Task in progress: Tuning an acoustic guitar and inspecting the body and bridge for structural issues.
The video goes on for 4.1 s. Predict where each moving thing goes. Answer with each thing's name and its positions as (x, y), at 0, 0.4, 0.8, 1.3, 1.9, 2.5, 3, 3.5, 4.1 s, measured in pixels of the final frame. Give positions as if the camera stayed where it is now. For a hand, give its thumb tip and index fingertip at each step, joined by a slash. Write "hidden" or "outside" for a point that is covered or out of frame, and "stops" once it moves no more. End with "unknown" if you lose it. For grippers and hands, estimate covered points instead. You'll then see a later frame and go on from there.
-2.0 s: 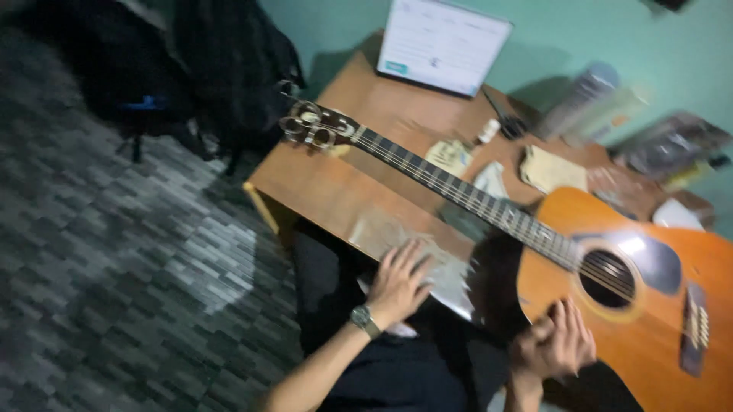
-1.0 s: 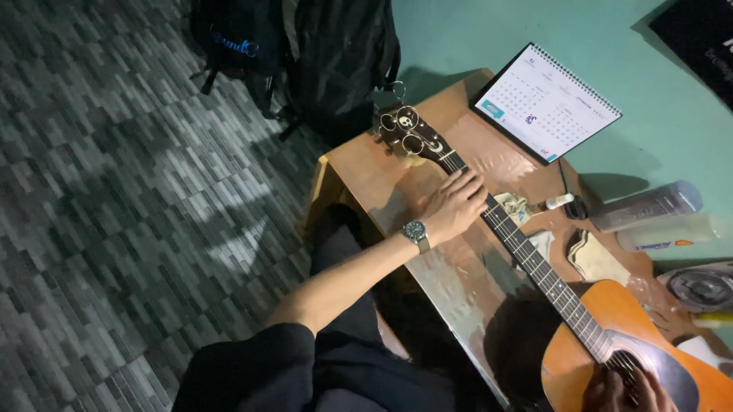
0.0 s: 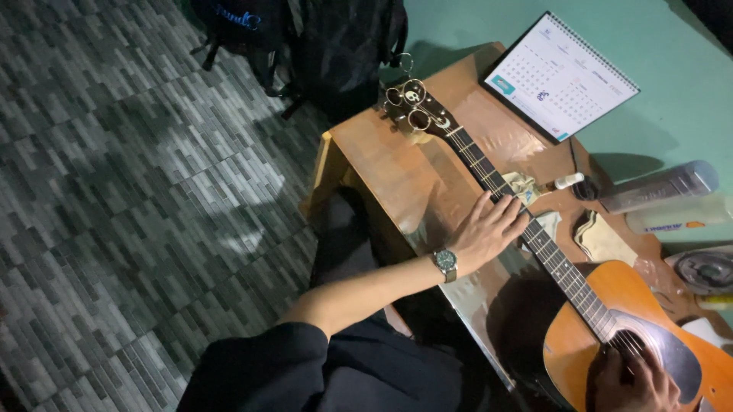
metal tuning peg: (385, 113) (385, 113) (385, 113) (377, 107) (373, 105) (380, 106) (377, 105) (379, 105) (372, 104)
left hand: (494, 243)/(527, 213) (499, 205)/(522, 196) (399, 149)/(403, 138) (382, 109)/(382, 101) (373, 103)/(375, 100) (380, 104)/(383, 103) (378, 103)/(381, 105) (380, 102)/(383, 105) (376, 103)/(375, 110)
right hand: (616, 347)/(633, 346) (610, 349)/(621, 348) (627, 338)/(630, 334) (634, 346)/(637, 342) (626, 341)/(628, 338) (631, 338)/(632, 332) (627, 336)/(634, 338) (635, 338)/(640, 338) (651, 345)/(648, 347)

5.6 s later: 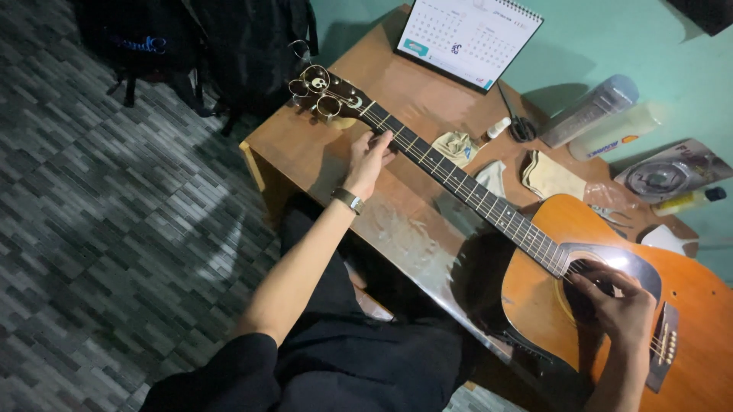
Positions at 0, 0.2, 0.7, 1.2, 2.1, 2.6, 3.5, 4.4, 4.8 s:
left hand: (389, 132)/(380, 130) (391, 133)/(388, 137) (341, 149)/(337, 141) (333, 117)/(329, 117) (324, 110)/(331, 127) (322, 113)/(325, 126) (334, 121)/(329, 124) (330, 115)/(332, 124) (328, 114)/(331, 127)

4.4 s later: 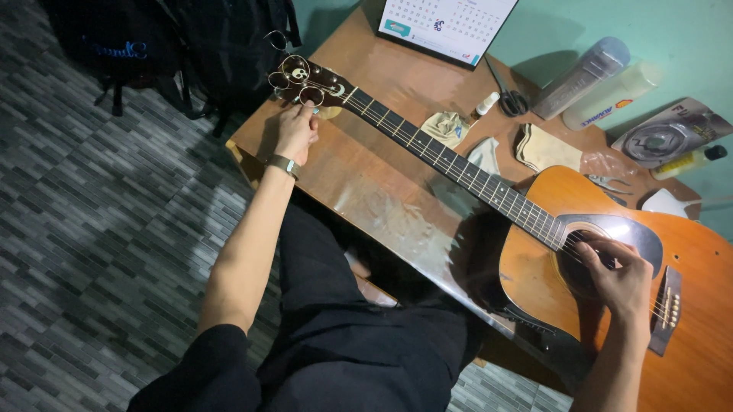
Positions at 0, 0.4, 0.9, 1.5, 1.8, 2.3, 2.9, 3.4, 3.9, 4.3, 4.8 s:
left hand: (312, 104)/(315, 113) (310, 103)/(314, 116) (311, 103)/(315, 116) (314, 110)/(311, 105) (315, 110)/(310, 106) (312, 107)/(317, 109) (310, 104)/(313, 112) (310, 104)/(313, 112) (309, 103)/(313, 112) (339, 130)/(346, 130) (379, 116)/(351, 117)
right hand: (579, 247)/(583, 236) (564, 256)/(577, 246) (595, 239)/(593, 238) (592, 240)/(594, 239) (594, 240)/(595, 240) (596, 240)/(595, 240) (594, 239)/(595, 239) (593, 239)/(594, 239) (589, 240)/(590, 242) (573, 246)/(583, 246) (590, 239)/(588, 238)

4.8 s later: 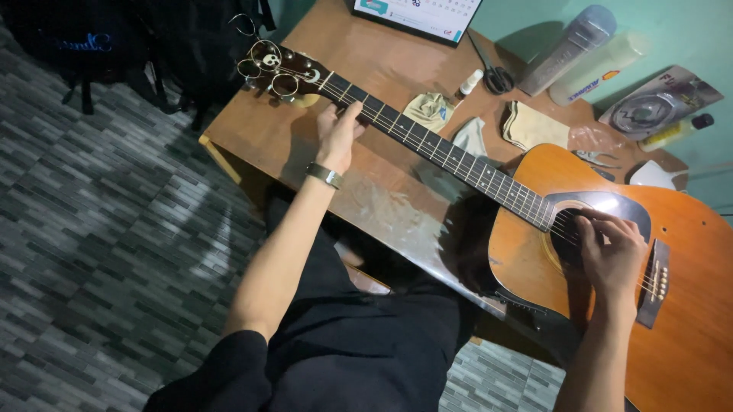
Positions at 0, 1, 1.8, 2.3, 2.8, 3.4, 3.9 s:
left hand: (360, 103)/(332, 104) (349, 102)/(346, 104) (368, 113)/(360, 112) (353, 101)/(339, 110) (319, 84)/(322, 87) stops
right hand: (580, 219)/(579, 218) (559, 229)/(568, 227) (556, 235)/(570, 230) (567, 228)/(572, 231) (561, 232)/(570, 228) (579, 222)/(579, 223) (575, 226)/(578, 224)

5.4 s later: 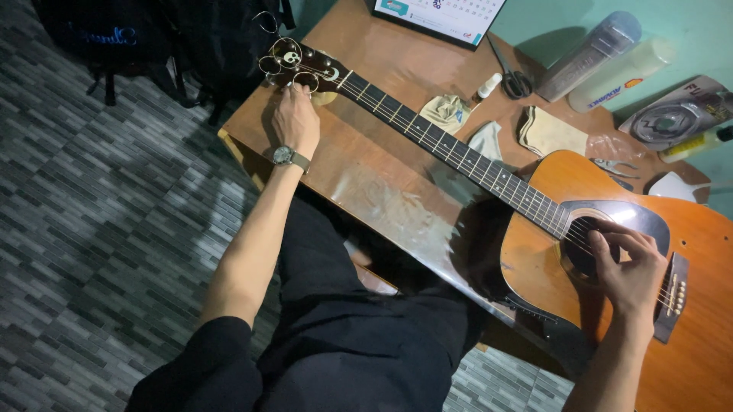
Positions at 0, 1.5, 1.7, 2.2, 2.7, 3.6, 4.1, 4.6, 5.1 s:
left hand: (305, 88)/(306, 94) (367, 101)/(342, 104) (387, 115)/(379, 108) (369, 101)/(361, 111) (379, 110)/(370, 109) (271, 97)/(267, 91) (283, 84)/(290, 98) (279, 80)/(290, 94) (283, 77)/(291, 93)

